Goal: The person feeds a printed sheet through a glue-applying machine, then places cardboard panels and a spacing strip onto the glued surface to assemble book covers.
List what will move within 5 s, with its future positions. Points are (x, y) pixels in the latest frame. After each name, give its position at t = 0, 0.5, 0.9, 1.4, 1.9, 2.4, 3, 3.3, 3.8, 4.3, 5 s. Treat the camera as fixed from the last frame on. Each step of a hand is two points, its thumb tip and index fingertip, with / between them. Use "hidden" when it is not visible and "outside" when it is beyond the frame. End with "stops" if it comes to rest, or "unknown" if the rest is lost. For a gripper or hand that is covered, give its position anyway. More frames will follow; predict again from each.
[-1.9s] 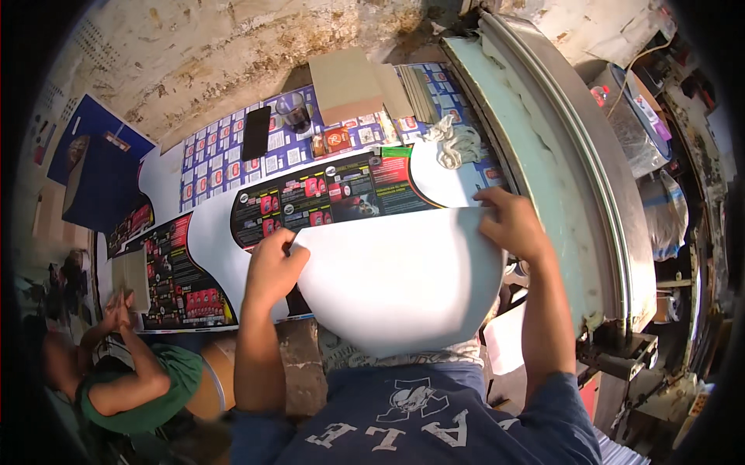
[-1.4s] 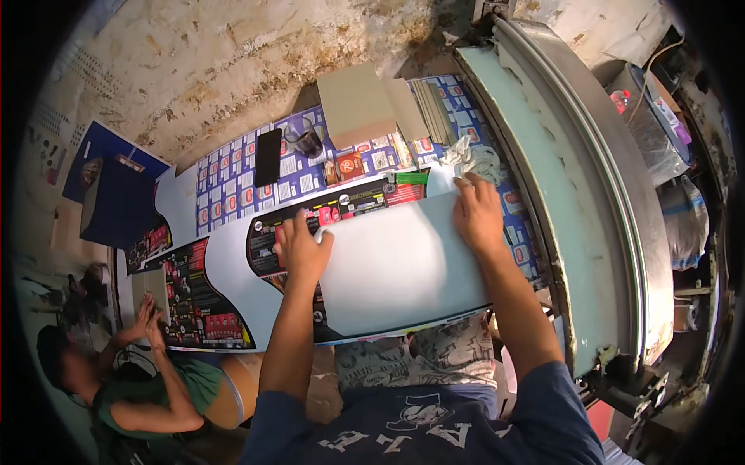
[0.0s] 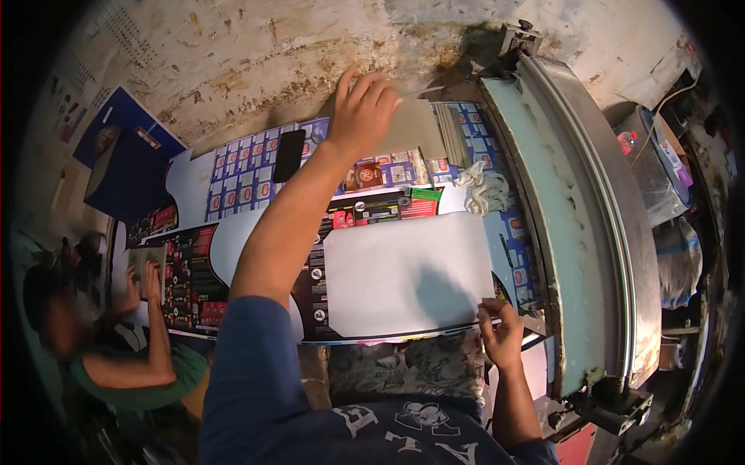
grey cardboard panel: (382, 119) (445, 241) (376, 275) (369, 279) stops
left hand: (394, 104)/(391, 99) (422, 330)/(425, 319) (342, 312)/(330, 270) (337, 318)/(335, 275) (336, 317)/(335, 275) (336, 316)/(335, 274) (334, 316)/(335, 274) (335, 316)/(334, 273) (335, 317)/(335, 273) (341, 308)/(331, 265) (391, 290)/(384, 269)
right hand: (481, 313)/(484, 302) (487, 265)/(485, 248) (416, 282)/(418, 266) (409, 284)/(412, 271) (408, 282)/(415, 266) (407, 283)/(413, 268) (406, 283)/(412, 269) (407, 281)/(412, 268) (408, 282)/(414, 269) (441, 277)/(449, 261) (486, 313)/(510, 288)

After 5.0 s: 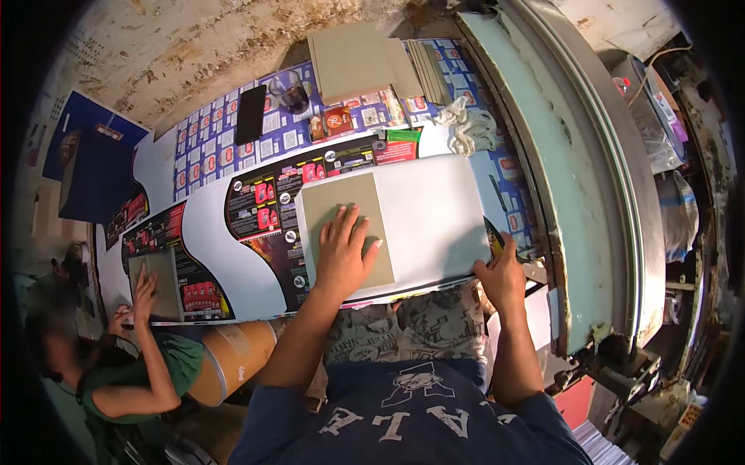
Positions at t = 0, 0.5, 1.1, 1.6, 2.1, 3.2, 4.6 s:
narrow cardboard spine strip: hidden hidden hidden (401, 63) (449, 199) (395, 223) (391, 226)
left hand: (375, 245)/(364, 222) (402, 115)/(393, 105) (427, 94)/(413, 99) (406, 102)/(406, 109) (430, 251)/(435, 250) (401, 272)/(388, 223) (393, 257)/(377, 214)
right hand: (481, 263)/(506, 235) (489, 259)/(497, 254) (478, 299)/(486, 286) (470, 292)/(478, 274) (459, 173)/(465, 145) (392, 185)/(392, 168) (395, 195)/(394, 170)

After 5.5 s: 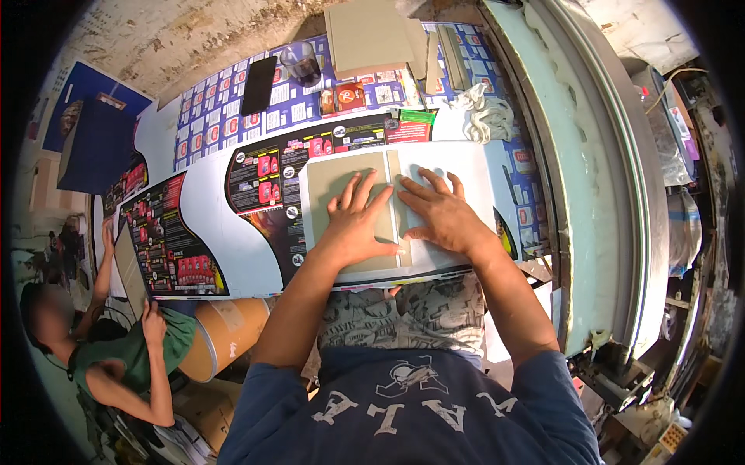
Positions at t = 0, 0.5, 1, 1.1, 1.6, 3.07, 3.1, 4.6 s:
grey cardboard panel: (368, 36) (368, 36) (368, 36) (368, 36) (368, 36) (446, 204) (446, 205) (440, 204)
left hand: (394, 254)/(389, 189) (394, 254)/(388, 189) (402, 216)/(396, 180) (419, 208)/(415, 180) (403, 141)/(400, 112) (406, 252)/(403, 194) stops
right hand: (409, 239)/(402, 192) (410, 238)/(401, 193) (502, 249)/(520, 234) (500, 254)/(516, 239) (486, 253)/(497, 254) (484, 219)/(488, 204) (484, 218)/(488, 204) (428, 194)/(428, 168)

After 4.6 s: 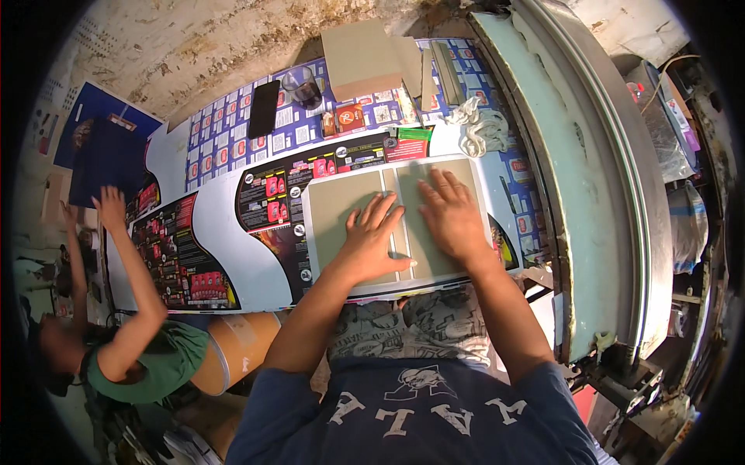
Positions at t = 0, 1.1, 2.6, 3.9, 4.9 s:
blue cover sheet with white back: (402, 226) (402, 226) (225, 244) hidden hidden
grey cardboard panel: (441, 217) (441, 218) (235, 233) hidden hidden
blue cover sheet with white back: hidden hidden hidden (541, 327) (659, 145)
left hand: (406, 266)/(399, 210) (408, 264)/(401, 208) (212, 235)/(200, 216) (389, 232)/(387, 204) (393, 250)/(394, 230)
right hand: (429, 208)/(428, 183) (415, 209)/(412, 181) (481, 351)/(489, 343) (497, 342)/(499, 338) (661, 170)/(660, 172)

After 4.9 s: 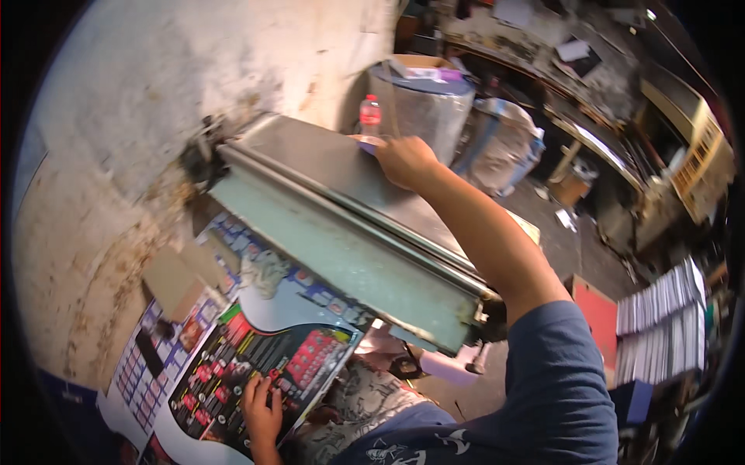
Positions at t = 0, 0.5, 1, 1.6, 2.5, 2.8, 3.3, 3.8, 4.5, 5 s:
blue cover sheet with white back: (368, 146) (380, 173) (381, 183) (368, 188) (373, 188) (369, 188) (288, 261) (267, 390) (271, 368) (261, 388)
left hand: (277, 395)/(267, 383) (277, 385)/(265, 372) (355, 238)/(353, 241) (363, 231)/(364, 239) (355, 247)/(342, 233) (351, 243)/(350, 239) (267, 312)/(263, 311) (211, 419)/(204, 415) (218, 390)/(202, 388) outside
right hand: (385, 160)/(390, 159) (370, 178)/(379, 151) (356, 196)/(370, 168) unknown

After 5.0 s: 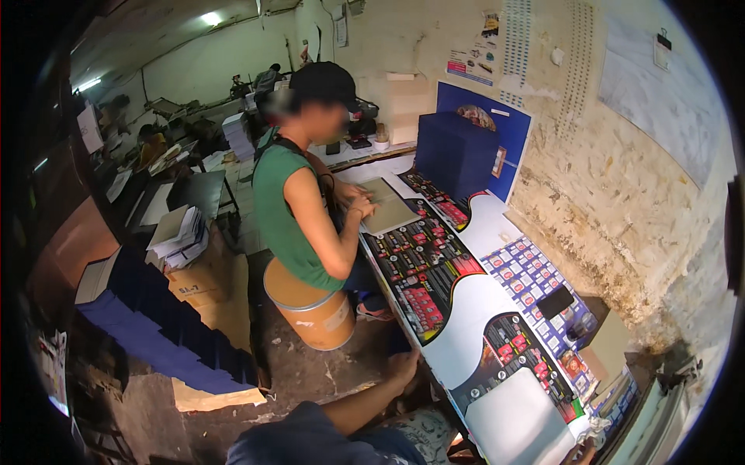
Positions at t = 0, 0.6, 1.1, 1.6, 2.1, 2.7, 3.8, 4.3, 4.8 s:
grey cardboard panel: (611, 343) (611, 343) (611, 343) (611, 342) (618, 356) (522, 418) (513, 411) stops
left hand: (422, 350)/(412, 358) (433, 358)/(433, 359) (461, 367)/(459, 344) (455, 362)/(453, 352) (474, 364)/(474, 358) (496, 410)/(491, 415) (468, 408)/(498, 391) stops
right hand: (579, 445)/(590, 439) (563, 448)/(573, 443) (607, 423)/(605, 423) (596, 376)/(609, 361) (606, 406)/(613, 391) (523, 450)/(532, 444) (518, 438)/(525, 437) stops

